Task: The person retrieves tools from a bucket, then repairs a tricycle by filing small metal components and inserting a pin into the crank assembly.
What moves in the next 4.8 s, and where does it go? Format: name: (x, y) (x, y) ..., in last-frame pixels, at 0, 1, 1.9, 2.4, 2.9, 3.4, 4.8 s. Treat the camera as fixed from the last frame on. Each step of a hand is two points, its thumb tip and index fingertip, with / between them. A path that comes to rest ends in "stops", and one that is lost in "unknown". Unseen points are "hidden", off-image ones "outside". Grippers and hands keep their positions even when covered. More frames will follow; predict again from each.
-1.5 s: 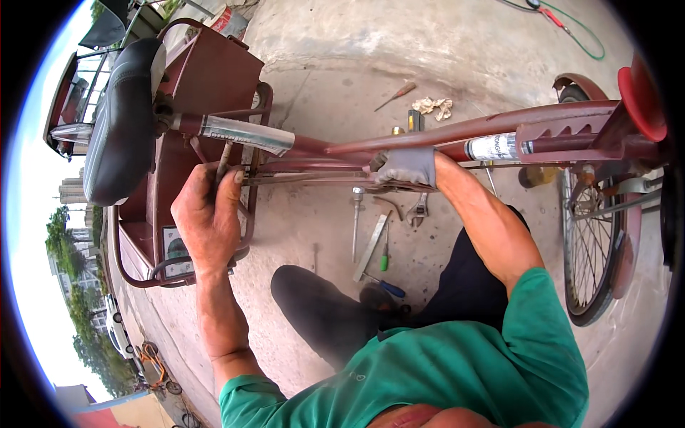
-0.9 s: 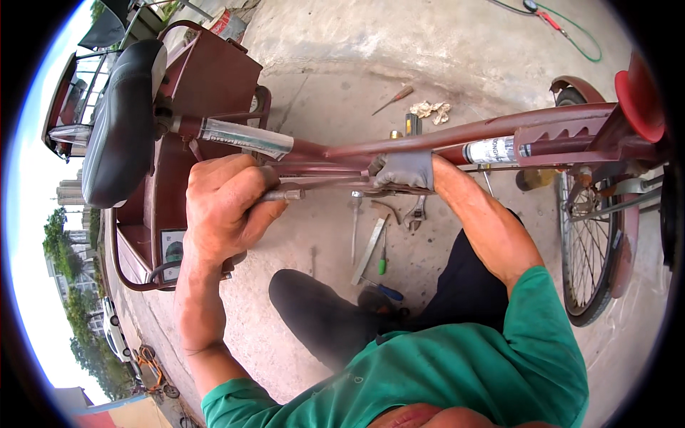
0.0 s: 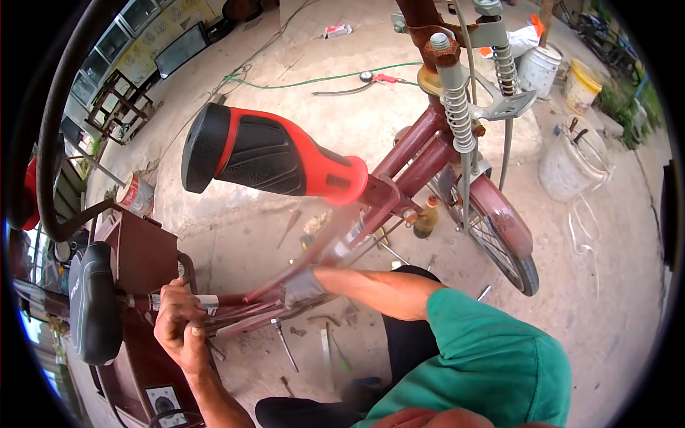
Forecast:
metal T-handle wrench: (193, 319) (187, 309) (203, 312) (215, 330) (217, 317) (224, 342) (255, 349)
left hand: (202, 325)/(202, 306) (205, 321)/(187, 286) (220, 326)/(205, 288) (229, 331)/(214, 314) (228, 328)/(218, 301) (245, 342)/(229, 328) (276, 340)/(251, 346)
right hand: (280, 297)/(260, 298) (272, 294)/(258, 299) (295, 301)/(259, 299) (295, 297)/(268, 299) (292, 294)/(266, 294) (294, 297)/(265, 298) (288, 299)/(272, 303)

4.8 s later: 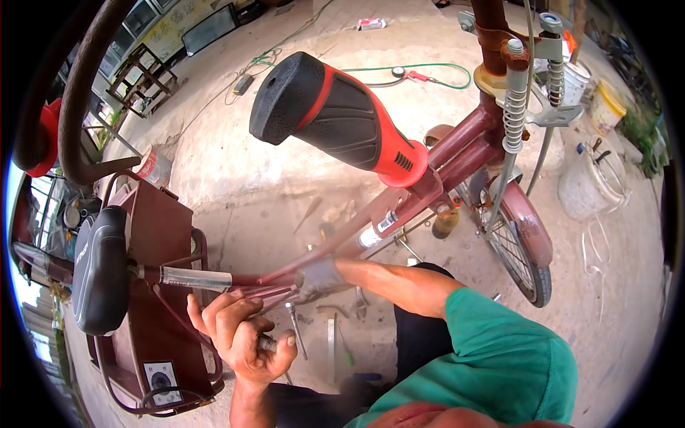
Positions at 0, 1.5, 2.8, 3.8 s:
metal T-handle wrench: (260, 340) (254, 358) (213, 325) (218, 320)
left hand: (282, 332)/(256, 337) (289, 358)/(258, 352) (242, 353)/(204, 307) (238, 349)/(210, 299)
right hand: (290, 294)/(273, 298) (292, 304)/(292, 303) (299, 302)/(303, 302) (302, 301)/(305, 297)

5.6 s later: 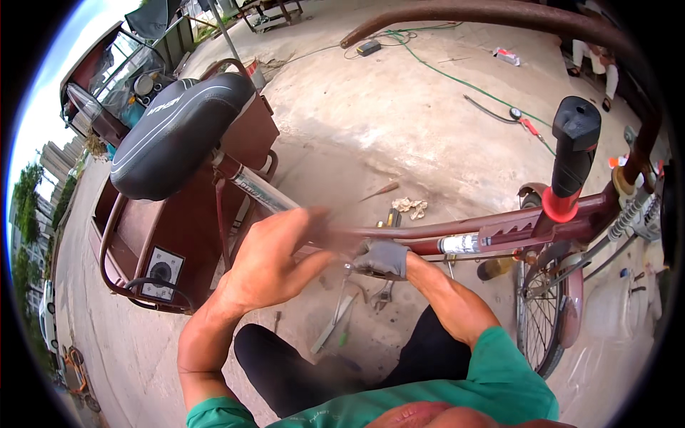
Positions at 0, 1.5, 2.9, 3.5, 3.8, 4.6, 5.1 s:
metal T-handle wrench: (321, 246) (322, 222) (345, 237) (357, 231) (362, 240) (341, 225) (345, 236)
left hand: (323, 259)/(321, 217) (331, 245)/(322, 217) (353, 253)/(341, 232) (378, 260)/(361, 230) (377, 276)/(359, 242) (285, 221)/(304, 196) (335, 201)/(332, 188)

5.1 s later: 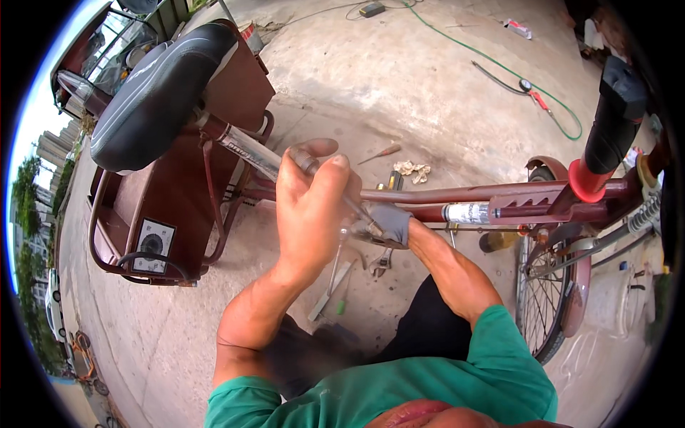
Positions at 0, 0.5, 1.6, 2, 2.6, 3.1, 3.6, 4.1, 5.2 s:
metal T-handle wrench: (345, 198) (349, 206) (351, 202) (362, 177) (370, 169) (195, 253) (260, 286) (319, 284) (338, 250)
left hand: (334, 158)/(332, 144) (357, 170)/(357, 152) (375, 182)/(375, 163) (370, 139)/(382, 146) (366, 125)/(372, 136) (164, 214)/(210, 177) (251, 259)/(265, 255) (349, 292)/(346, 288) (349, 286)/(352, 271)
right hand: (353, 224)/(353, 224) (350, 231)/(354, 230) (353, 232)/(357, 232) (352, 227)/(354, 227) (354, 228)/(354, 225) (356, 231)/(359, 231) (362, 231)/(366, 226) (360, 225)/(370, 216) (364, 217)/(371, 215)

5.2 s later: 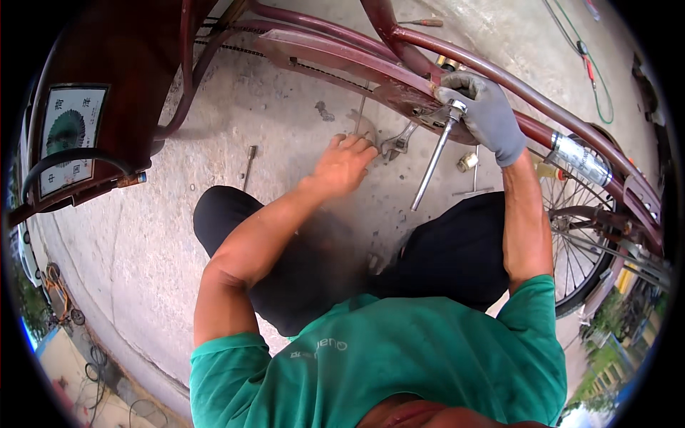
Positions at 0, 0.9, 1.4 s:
left hand: (364, 171)/(373, 152) (342, 176)/(340, 173) (342, 184)/(342, 185)

